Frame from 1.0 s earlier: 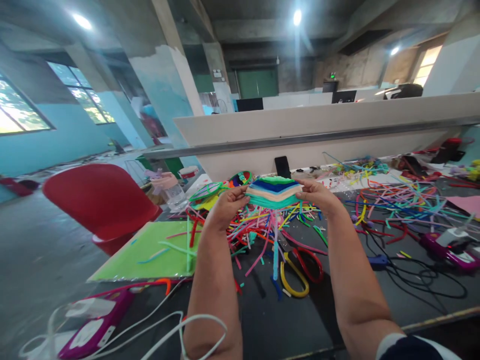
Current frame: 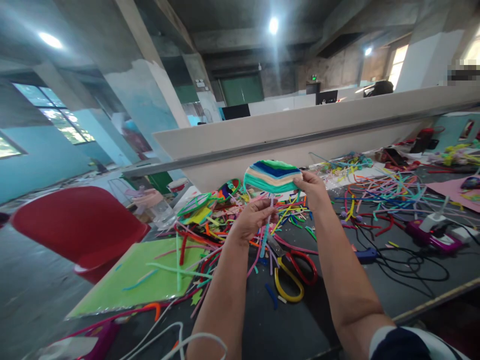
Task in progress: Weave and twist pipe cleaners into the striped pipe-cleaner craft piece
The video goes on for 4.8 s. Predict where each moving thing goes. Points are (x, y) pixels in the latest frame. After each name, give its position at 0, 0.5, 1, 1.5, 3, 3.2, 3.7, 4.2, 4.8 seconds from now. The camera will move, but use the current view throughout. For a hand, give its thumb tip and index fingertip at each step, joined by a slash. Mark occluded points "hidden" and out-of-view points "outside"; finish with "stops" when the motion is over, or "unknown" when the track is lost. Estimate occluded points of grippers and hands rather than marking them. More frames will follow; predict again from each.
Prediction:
striped pipe-cleaner umbrella craft: (272, 178) (278, 181) (285, 177) (273, 185) (254, 198) (254, 198) (253, 198) (255, 194) (254, 194)
left hand: (273, 208)/(276, 202) (281, 210)/(281, 210) (274, 207)/(285, 212) (273, 226)/(277, 227) (249, 221)/(267, 212) (250, 220)/(267, 213) (251, 221)/(266, 212) (245, 222)/(269, 215) (257, 229)/(269, 218)
right hand: (294, 179)/(292, 174) (295, 180)/(293, 175) (304, 178)/(301, 174) (291, 182)/(289, 180) (274, 193)/(271, 187) (273, 194)/(270, 188) (271, 194)/(269, 189) (274, 191)/(273, 188) (274, 190)/(273, 187)

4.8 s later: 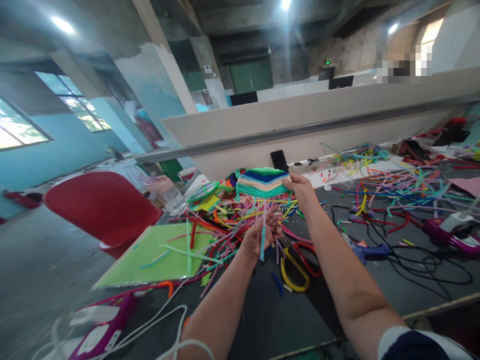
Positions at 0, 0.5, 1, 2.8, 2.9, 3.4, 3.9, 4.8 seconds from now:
striped pipe-cleaner umbrella craft: (263, 184) (256, 174) (266, 177) (252, 170) (257, 166) (284, 172) (287, 176) (297, 175)
right hand: (284, 180)/(282, 177) (299, 173)/(304, 166) (260, 198)/(258, 194) (261, 199)/(261, 182) (261, 202)/(264, 180) (309, 162)/(305, 159) (303, 167)/(297, 166) (310, 166)/(307, 166)

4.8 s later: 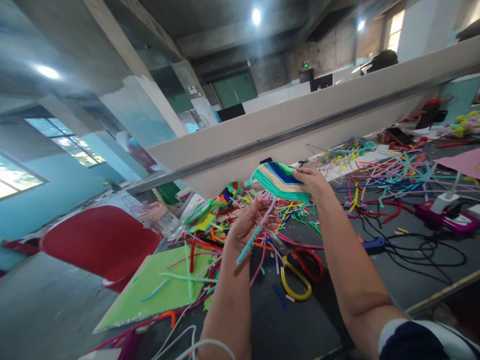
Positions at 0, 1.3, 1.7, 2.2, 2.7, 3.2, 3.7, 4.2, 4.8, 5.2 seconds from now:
striped pipe-cleaner umbrella craft: (281, 183) (279, 185) (278, 186) (279, 186) (277, 187) (269, 196) (275, 193) (277, 200) (272, 188) (265, 185)
left hand: (260, 199)/(273, 202) (266, 203)/(278, 203) (265, 205)/(276, 204) (260, 202)/(278, 203) (265, 208)/(278, 204) (257, 204)/(267, 197) (257, 205)/(258, 195) (251, 210)/(253, 212) (242, 199)/(250, 196) (274, 205)/(274, 198)
right hand: (291, 173)/(289, 173) (289, 175)/(287, 174) (289, 176)/(286, 174) (289, 175)/(286, 173) (288, 176)/(285, 174) (278, 184)/(276, 182) (287, 181)/(285, 180) (286, 185)/(285, 185) (283, 181)/(283, 181) (277, 177)/(278, 181)

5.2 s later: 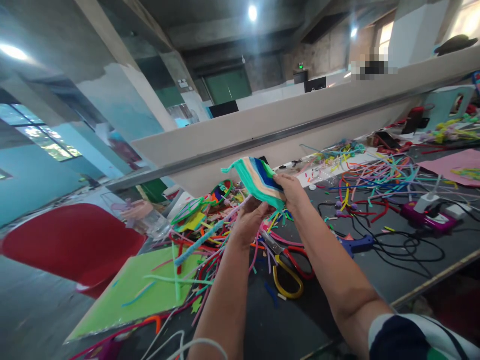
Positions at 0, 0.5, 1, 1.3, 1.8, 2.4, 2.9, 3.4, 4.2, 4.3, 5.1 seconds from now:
striped pipe-cleaner umbrella craft: (259, 183) (264, 189) (257, 189) (247, 198) (229, 188) (232, 188) (233, 192) (233, 198) (219, 193) (213, 194) (222, 194)
scissors with yellow and red handles: (287, 263) (287, 263) (287, 263) (287, 263) (287, 263) (287, 263) (287, 263) (287, 263) (287, 263) (287, 263) (296, 255)
left hand: (268, 203)/(269, 197) (266, 205)/(267, 199) (260, 200)/(249, 184) (241, 207)/(236, 201) (224, 194)/(220, 193) (239, 195)/(233, 187) (242, 196)/(237, 192) (232, 201)/(225, 188) (235, 199)/(228, 190) (227, 199)/(220, 191) (234, 202)/(228, 190)
right hand: (272, 176)/(273, 179) (275, 181)/(276, 182) (260, 189)/(259, 194) (246, 202)/(245, 209) (268, 181)/(262, 188) (263, 193)/(264, 194) (266, 188)/(268, 184) (254, 195)/(257, 192) (264, 196)/(265, 187) (269, 223)/(269, 218) (288, 267)/(278, 250)

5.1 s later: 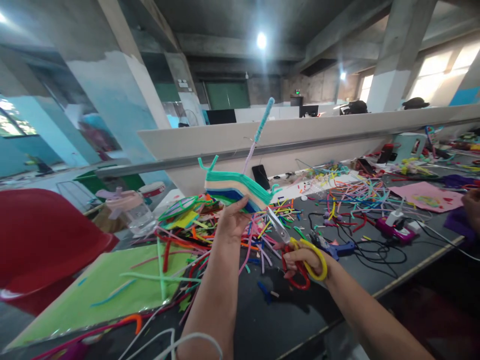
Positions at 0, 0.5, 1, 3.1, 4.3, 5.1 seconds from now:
striped pipe-cleaner umbrella craft: (237, 190) (235, 191) (262, 200) (224, 186) (225, 190) (233, 191)
scissors with yellow and red handles: (295, 250) (285, 213) (302, 215) hidden (276, 234) (277, 232)
left hand: (248, 198)/(242, 187) (244, 200)/(238, 189) (271, 206)/(267, 196) (249, 193)/(240, 191) (255, 194)/(244, 191) (260, 196)/(249, 193)
right hand: (289, 259)/(279, 247) (272, 215)/(276, 199) (287, 211)/(292, 201) unknown

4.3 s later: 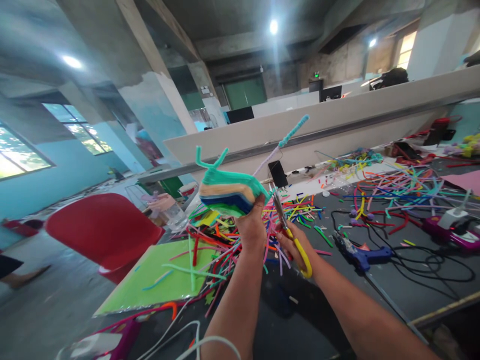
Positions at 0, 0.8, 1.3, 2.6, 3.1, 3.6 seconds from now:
striped pipe-cleaner umbrella craft: (233, 192) (241, 193) (227, 193) (273, 194) (236, 193) (230, 195)
scissors with yellow and red handles: (289, 238) (291, 235) hidden (326, 214) (306, 225) (290, 234)
left hand: (264, 195)/(253, 191) (270, 197)/(258, 194) (257, 194)/(248, 192) (298, 216)/(291, 202) (265, 195)/(257, 188) (262, 195)/(250, 191)

